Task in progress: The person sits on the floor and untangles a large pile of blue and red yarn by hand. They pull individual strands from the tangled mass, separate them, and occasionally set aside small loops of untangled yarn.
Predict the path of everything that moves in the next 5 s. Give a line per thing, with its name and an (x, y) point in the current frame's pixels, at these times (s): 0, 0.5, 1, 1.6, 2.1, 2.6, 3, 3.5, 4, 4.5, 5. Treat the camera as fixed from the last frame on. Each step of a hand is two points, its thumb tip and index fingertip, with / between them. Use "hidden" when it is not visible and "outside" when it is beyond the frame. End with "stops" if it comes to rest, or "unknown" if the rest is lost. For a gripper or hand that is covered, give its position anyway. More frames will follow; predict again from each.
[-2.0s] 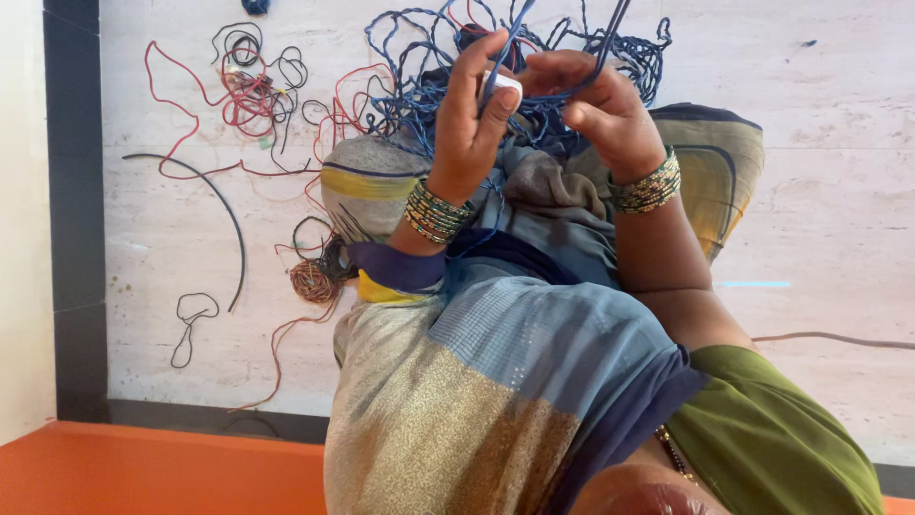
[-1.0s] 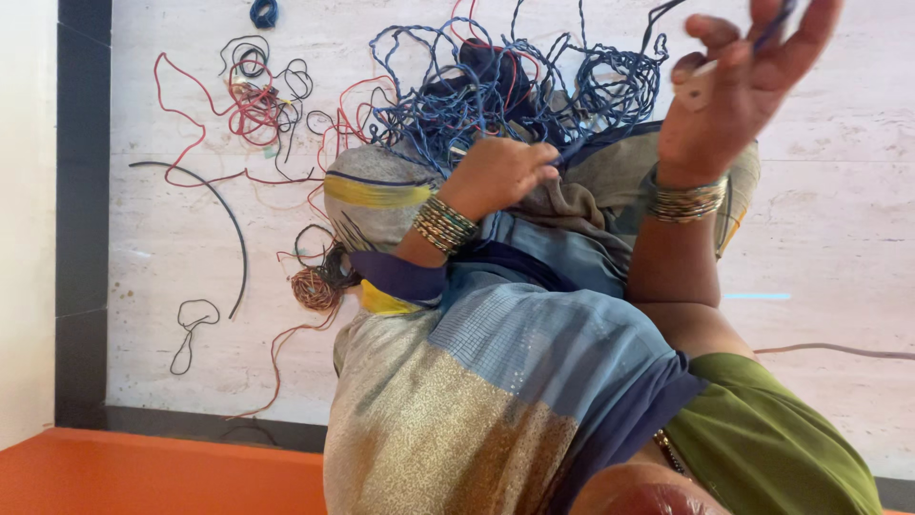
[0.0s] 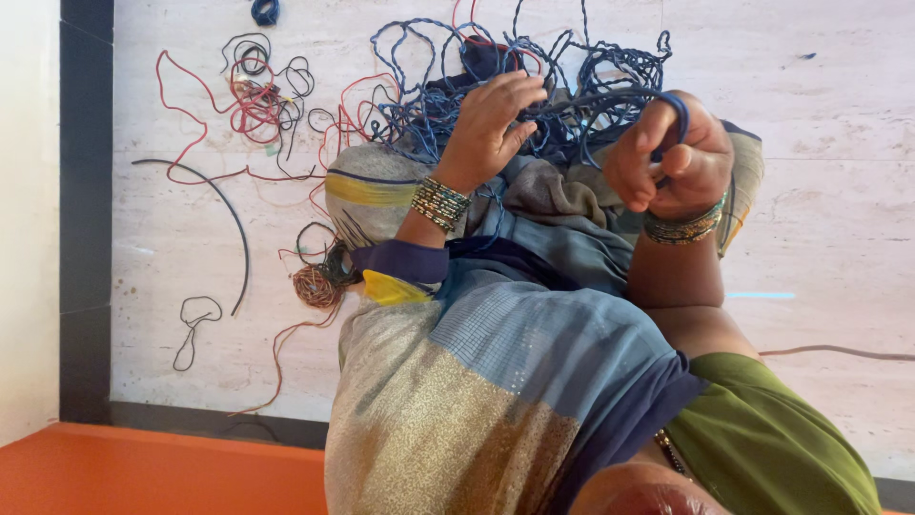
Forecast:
tangled blue cord with white end piece: (518, 94) (516, 97) (491, 71) (470, 79) (482, 87) (482, 89) (482, 85) (483, 84) (473, 82) stops
left hand: (532, 128)/(535, 100) (476, 127)/(466, 112) (396, 36)/(388, 44) (420, 49)/(413, 44) (461, 100)/(454, 80) (444, 102)/(434, 92) (475, 134)/(468, 115) (469, 133)/(462, 102) (446, 94)/(434, 77) (447, 106)/(429, 54) (460, 140)/(451, 112)
right hand: (687, 155)/(647, 149) outside/(912, 24) (626, 90)/(637, 51) (631, 75)/(627, 57) (910, 64)/(899, 6) (661, 50)/outside (483, 138)/(461, 95) (515, 107)/(513, 71) (511, 117)/(497, 78) (494, 131)/(495, 110) (517, 111)/(524, 102)

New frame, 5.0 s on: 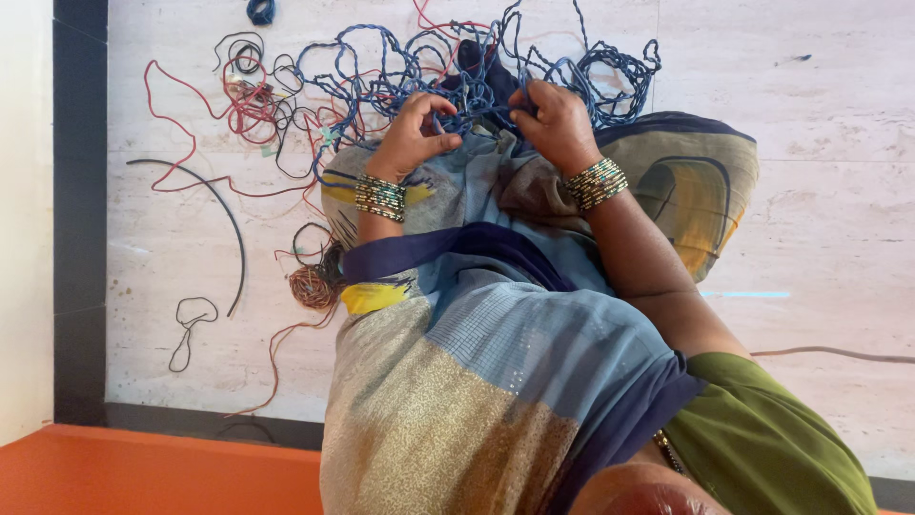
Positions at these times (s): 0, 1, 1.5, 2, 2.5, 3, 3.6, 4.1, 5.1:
tangled blue cord with white end piece: (472, 86) (457, 85) (465, 78) (486, 93) (492, 95) (497, 94) (488, 93) stops
left hand: (458, 141)/(449, 113) (389, 73)/(339, 36) (367, 52)/(365, 21) (491, 90)/(487, 57) (491, 82)/(474, 76) (493, 113)/(475, 104) (522, 119)/(489, 102) (511, 121)/(498, 69) (466, 93)/(489, 84)
right hand: (516, 112)/(522, 103) (566, 74)/(578, 71) (593, 62)/(606, 57) (561, 83)/(575, 74) (580, 68)/(594, 63) (571, 67)/(579, 64) (518, 116)/(511, 81) (528, 113)/(529, 105) (524, 140)/(510, 102)

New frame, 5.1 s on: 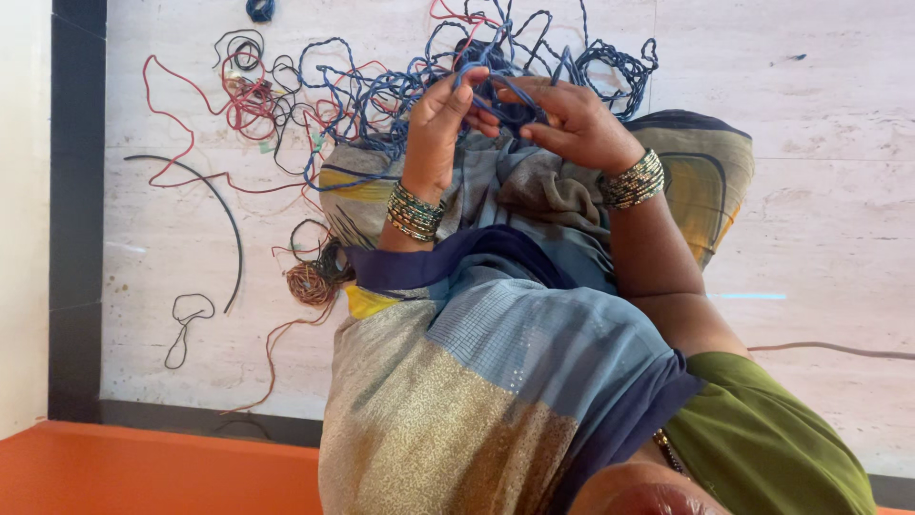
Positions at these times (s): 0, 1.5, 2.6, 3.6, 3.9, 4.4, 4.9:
tangled blue cord with white end piece: (486, 86) (475, 91) (447, 88) (433, 88) (437, 85) (456, 84) (459, 88)
left hand: (464, 85)/(487, 76) (477, 156)/(470, 143) (480, 134)/(459, 64) (469, 134)/(447, 58) (512, 146)/(474, 63) (464, 111)/(429, 55) (454, 118)/(443, 97)
right hand: (522, 133)/(509, 94) (572, 76)/(570, 42) (477, 107)/(472, 98) (479, 142)/(459, 69) (464, 135)/(456, 69) (483, 122)/(463, 89) (479, 114)/(478, 63)

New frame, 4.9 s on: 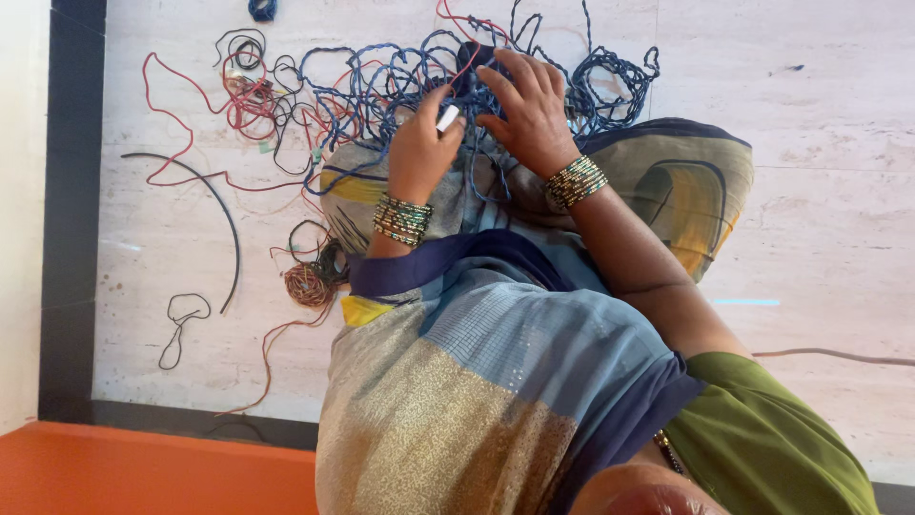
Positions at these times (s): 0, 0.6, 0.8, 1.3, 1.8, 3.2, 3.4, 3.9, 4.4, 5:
tangled blue cord with white end piece: (465, 89) (467, 85) (477, 83) (483, 87) (482, 85) (471, 83) (473, 80) (481, 79) (482, 86) (486, 76)
left hand: (459, 119)/(448, 98) (444, 56)/(420, 46) (464, 47)/(438, 37) (470, 80)/(446, 43) (471, 69)/(456, 43) (374, 32)/(385, 4) (413, 25)/(424, 11) (452, 56)/(460, 37) (463, 68)/(472, 35) (516, 103)/(521, 59)
right hand: (484, 115)/(484, 65) (466, 129)/(486, 53) (474, 83)/(473, 71) (534, 39)/(523, 48) (502, 78)/(499, 64) (520, 58)/(523, 49) (535, 41)/(528, 39) (554, 45)/(537, 58) (513, 84)/(506, 41) (561, 33)/(586, 21)

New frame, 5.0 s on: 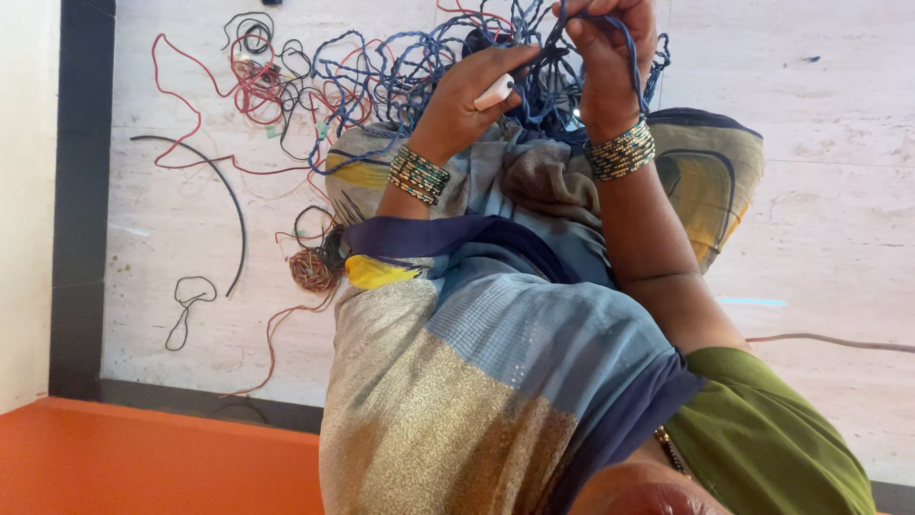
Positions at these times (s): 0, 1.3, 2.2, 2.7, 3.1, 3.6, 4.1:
tangled blue cord with white end piece: (493, 69) (486, 77) (481, 92) (477, 91) (478, 87) (476, 86) (466, 79)
left hand: (523, 96)/(529, 51) (505, 105)/(490, 71) (464, 111)/(452, 107) (490, 138)/(474, 115) (485, 150)/(462, 123) (445, 102)/(442, 101) (377, 58)/(374, 57)
right hand: (571, 24)/(596, 12) (580, 91)/(571, 91) (510, 117)/(504, 80) (503, 122)/(501, 109) (500, 121)/(505, 112) (509, 127)/(516, 120) (586, 67)/(592, 76)

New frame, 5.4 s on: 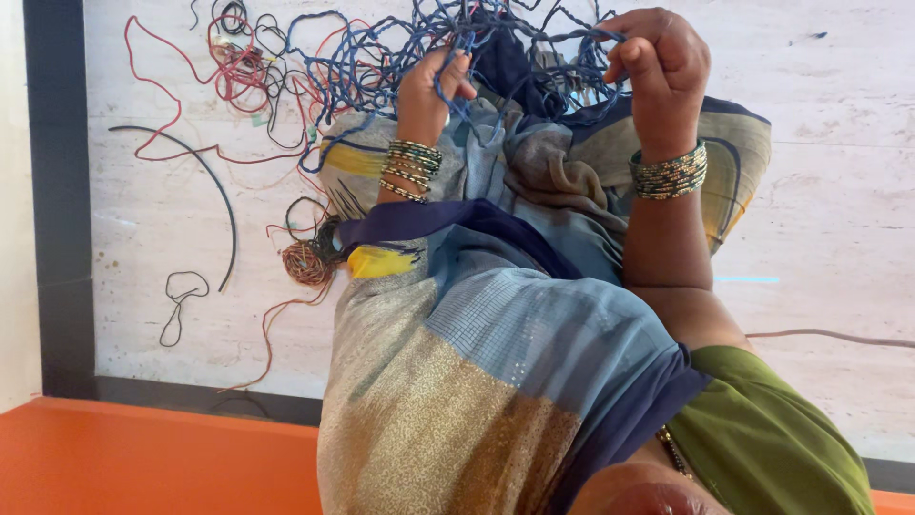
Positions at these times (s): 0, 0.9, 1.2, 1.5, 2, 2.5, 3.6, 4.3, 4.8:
left hand: (461, 58)/(465, 62) (489, 120)/(487, 107) (459, 109)/(475, 73) (444, 114)/(464, 70) (487, 156)/(510, 165) (483, 120)/(480, 109) (462, 109)/(480, 92) (526, 180)/(545, 163) (507, 157)/(517, 152)
right hand: (631, 38)/(616, 46) (501, 99)/(475, 63) (504, 108)/(496, 78) (528, 83)/(534, 60) (499, 127)/(490, 106) (497, 120)/(494, 102) (503, 141)/(508, 130) (564, 86)/(559, 37) (706, 24)/outside

